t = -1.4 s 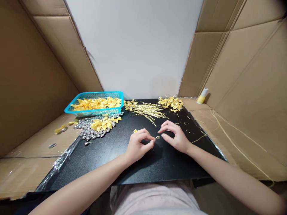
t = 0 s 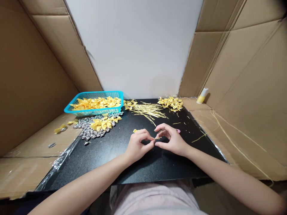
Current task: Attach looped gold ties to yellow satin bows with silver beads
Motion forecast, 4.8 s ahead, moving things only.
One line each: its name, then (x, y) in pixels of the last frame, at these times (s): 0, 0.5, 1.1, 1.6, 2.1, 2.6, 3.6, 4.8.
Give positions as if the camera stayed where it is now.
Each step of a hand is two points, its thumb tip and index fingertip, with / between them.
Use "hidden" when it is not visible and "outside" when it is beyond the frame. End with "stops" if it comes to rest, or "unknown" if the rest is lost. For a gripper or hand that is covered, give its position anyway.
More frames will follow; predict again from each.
right hand: (156, 144)/(156, 132) (158, 139)/(157, 137) (156, 137)/(159, 134) (156, 138)/(161, 131) (156, 138)/(158, 130) (158, 134)/(155, 133) (158, 139)/(157, 130) (167, 127)/(164, 124)

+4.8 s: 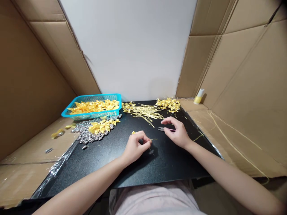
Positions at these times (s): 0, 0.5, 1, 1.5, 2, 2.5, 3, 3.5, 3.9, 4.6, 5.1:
pink thread snips: (168, 130) (168, 130) (168, 130) (168, 130) (168, 130) (167, 129) (167, 129) (167, 127) (167, 127) (155, 135) (157, 139)
short gold tie: (153, 140) (154, 142) (154, 138) (150, 141) (154, 142) (154, 143) (144, 152) (142, 152) (142, 152) (149, 137) (150, 137)
left hand: (150, 141)/(148, 146) (152, 142)/(149, 147) (150, 141)/(147, 146) (151, 140)/(149, 145) (153, 144)/(155, 139) (157, 144)/(154, 148) (153, 139)/(152, 143) (150, 138)/(148, 142) (149, 138)/(146, 141) (151, 136)/(150, 140) (152, 137)/(151, 142)
right hand: (165, 128)/(161, 125) (157, 140)/(157, 144) (162, 130)/(164, 134) (156, 137)/(155, 145) (157, 134)/(160, 142) (158, 131)/(161, 137) (165, 132)/(169, 130) (166, 130)/(168, 128) (166, 129)/(168, 130) (156, 133)/(156, 139) (157, 137)/(159, 146)

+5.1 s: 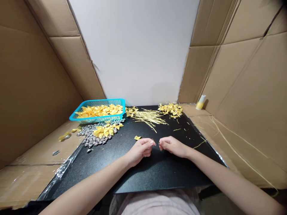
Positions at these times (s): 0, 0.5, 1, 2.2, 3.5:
pink thread snips: (160, 144) (161, 143) (160, 142) (163, 133) (169, 132)
left hand: (155, 142)/(154, 147) (155, 142)/(153, 148) (154, 142)/(153, 147) (121, 91)/(120, 95) (155, 106)/(154, 105)
right hand: (159, 142)/(162, 151) (158, 143)/(167, 149) (158, 142)/(168, 147) (160, 130)/(159, 128) (179, 106)/(179, 109)

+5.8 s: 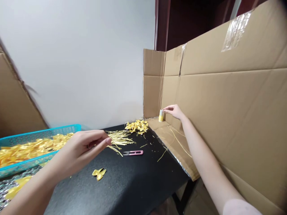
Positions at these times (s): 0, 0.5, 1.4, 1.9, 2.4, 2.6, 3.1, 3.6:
long gold cord: (180, 143) (180, 143) (165, 132) stops
left hand: (111, 141)/(103, 151) (110, 141)/(105, 148) (111, 140)/(106, 147) (111, 140)/(107, 147) (112, 140)/(107, 146) (111, 140)/(107, 147) (111, 140)/(106, 147) (109, 140)/(104, 146)
right hand: (163, 111)/(163, 110) (186, 102)/(181, 104) (164, 127)/(164, 125) stops

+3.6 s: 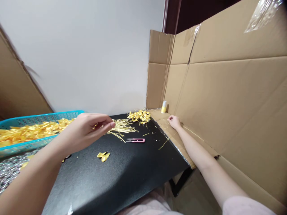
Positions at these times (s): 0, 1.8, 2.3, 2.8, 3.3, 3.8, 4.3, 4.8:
long gold cord: (169, 121) (216, 106) (199, 106) (169, 108) (157, 138) (158, 137) (104, 117) (93, 128)
left hand: (113, 125)/(109, 130) (114, 125)/(108, 132) (113, 124)/(109, 130) (113, 120)/(116, 112) (113, 108)/(116, 108) (106, 105)/(104, 107) (79, 97)/(77, 100) (84, 98)/(84, 101)
right hand: (166, 117)/(167, 115) (265, 77)/(261, 79) unknown

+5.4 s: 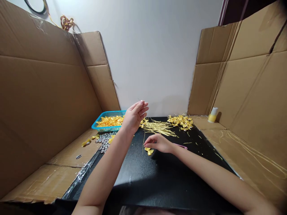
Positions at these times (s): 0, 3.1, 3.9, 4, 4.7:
long gold cord: (144, 133) hidden (144, 137) (144, 138) (133, 115)
right hand: (144, 147)/(144, 148) (177, 135)/(186, 133) (137, 113)/(135, 117) (138, 114)/(137, 119) (163, 144)/(161, 147)

